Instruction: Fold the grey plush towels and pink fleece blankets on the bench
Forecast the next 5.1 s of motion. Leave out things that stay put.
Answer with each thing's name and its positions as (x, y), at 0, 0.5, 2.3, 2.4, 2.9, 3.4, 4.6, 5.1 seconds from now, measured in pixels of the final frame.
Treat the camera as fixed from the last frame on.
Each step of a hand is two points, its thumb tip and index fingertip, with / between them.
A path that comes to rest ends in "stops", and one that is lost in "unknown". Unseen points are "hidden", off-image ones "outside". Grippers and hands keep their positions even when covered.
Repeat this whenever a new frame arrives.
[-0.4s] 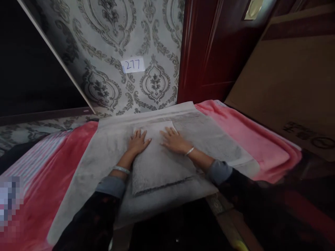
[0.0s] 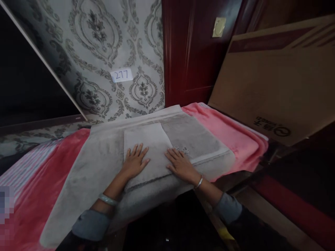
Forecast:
grey plush towel: (165, 149) (166, 148) (157, 150) (157, 150) (155, 149) (155, 151) (157, 156) (155, 150)
left hand: (148, 160)/(148, 149) (168, 161)/(168, 151) (144, 146)/(144, 142) (146, 144)/(142, 139) (143, 138)/(144, 132) (140, 138)/(141, 132) (152, 136)/(147, 129) (158, 148)/(156, 139)
right hand: (165, 166)/(164, 154) (219, 147)/(219, 141) (162, 170)/(152, 161) (165, 170)/(155, 158) (161, 167)/(149, 159) (156, 175)/(148, 165) (158, 130)/(159, 125) (173, 143)/(170, 134)

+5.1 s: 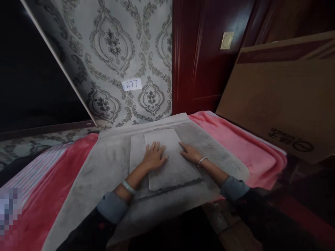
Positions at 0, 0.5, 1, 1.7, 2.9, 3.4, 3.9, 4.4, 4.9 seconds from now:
grey plush towel: (162, 159) (160, 160) (160, 159) (160, 163) (132, 203) (129, 199) (146, 169) stops
left hand: (166, 157)/(163, 147) (166, 170)/(165, 157) (154, 185)/(153, 172) (145, 201)/(147, 191) (90, 228)/(87, 225) (94, 204)/(91, 193) (129, 144)/(128, 139) (170, 163)/(170, 153) (170, 164)/(170, 153)
right hand: (180, 152)/(178, 142) (182, 178)/(180, 164) (191, 176)/(190, 163) (191, 169)/(188, 168) (183, 166)/(178, 162) (156, 157)/(155, 157) (183, 163)/(183, 156) (183, 169)/(178, 163) (179, 152)/(175, 153)

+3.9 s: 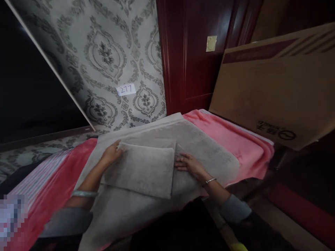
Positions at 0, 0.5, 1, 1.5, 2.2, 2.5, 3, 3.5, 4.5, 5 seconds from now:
left hand: (126, 144)/(124, 139) (165, 160)/(165, 151) (166, 160)/(166, 151) (166, 161)/(165, 151) (159, 155)/(163, 152) (161, 158)/(165, 154) (157, 164)/(159, 155) (120, 164)/(118, 157) (154, 158)/(153, 148) (146, 162)/(146, 155)
right hand: (177, 158)/(177, 152) (178, 164)/(173, 159) (173, 149)/(170, 150) (172, 149)/(173, 149) (172, 172)/(169, 168) (167, 180)/(164, 176) (169, 184)/(168, 183) (167, 183)/(168, 184) (167, 181)/(168, 184) (167, 180)/(167, 184)

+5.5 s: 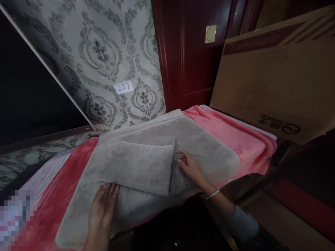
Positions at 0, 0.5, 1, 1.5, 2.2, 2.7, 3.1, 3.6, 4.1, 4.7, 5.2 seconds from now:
grey plush towel: (142, 164) (143, 167) (145, 168) (150, 150) (155, 154) (155, 156) (154, 156) (153, 156) (155, 158) stops
left hand: (107, 187)/(103, 188) (107, 185)/(103, 187) (113, 174)/(108, 171) (119, 133)/(114, 131) (130, 180)/(128, 168) (127, 186)/(129, 174) (125, 189)/(130, 180) (126, 186)/(124, 175) (126, 186)/(125, 176) (128, 187)/(126, 174) (128, 189)/(127, 174)
right hand: (178, 161)/(177, 153) (166, 139)/(165, 135) (156, 142)/(155, 139) (174, 141)/(177, 143) (182, 156)/(183, 149) (167, 177)/(159, 171) (167, 179)/(161, 172) (171, 149)/(167, 147) (163, 132)/(162, 128) stops

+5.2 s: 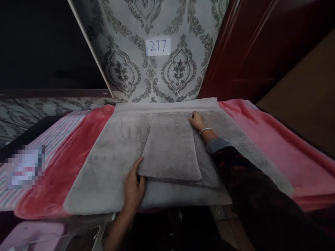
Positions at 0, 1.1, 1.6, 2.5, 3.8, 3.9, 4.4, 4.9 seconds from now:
grey plush towel: (175, 148) (181, 149) (179, 148) (177, 146) (180, 143) (182, 145) (180, 148) (178, 145)
left hand: (141, 176)/(142, 159) (167, 166)/(167, 150) (173, 168)/(171, 153) (169, 166)/(169, 153) (178, 134)/(176, 125) (175, 138)/(174, 128) (145, 166)/(145, 154) (145, 163)/(141, 150)
right hand: (189, 119)/(190, 116) (184, 169)/(184, 153) (185, 171)/(184, 156) (174, 155)/(175, 142) (177, 177)/(176, 161) (182, 183)/(180, 166) (224, 182)/(218, 170) (214, 171)/(215, 161)

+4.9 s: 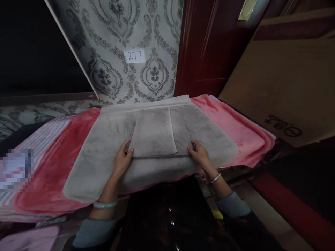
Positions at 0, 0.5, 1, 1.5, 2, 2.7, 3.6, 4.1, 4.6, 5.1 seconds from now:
left hand: (133, 149)/(130, 141) (131, 157)/(134, 147) (129, 157)/(134, 151) (140, 152)/(143, 144) (159, 157)/(164, 146) (158, 159)/(166, 150) (161, 156)/(165, 142) (162, 153)/(165, 142) (156, 123)/(158, 119) (160, 120)/(160, 115)
right hand: (188, 147)/(189, 141) (190, 154)/(186, 146) (191, 153)/(185, 148) (184, 150)/(180, 141) (171, 158)/(167, 148) (159, 137)/(154, 129) (162, 115)/(160, 112) (157, 128)/(155, 121) (158, 126)/(159, 119) (159, 128)/(159, 121)

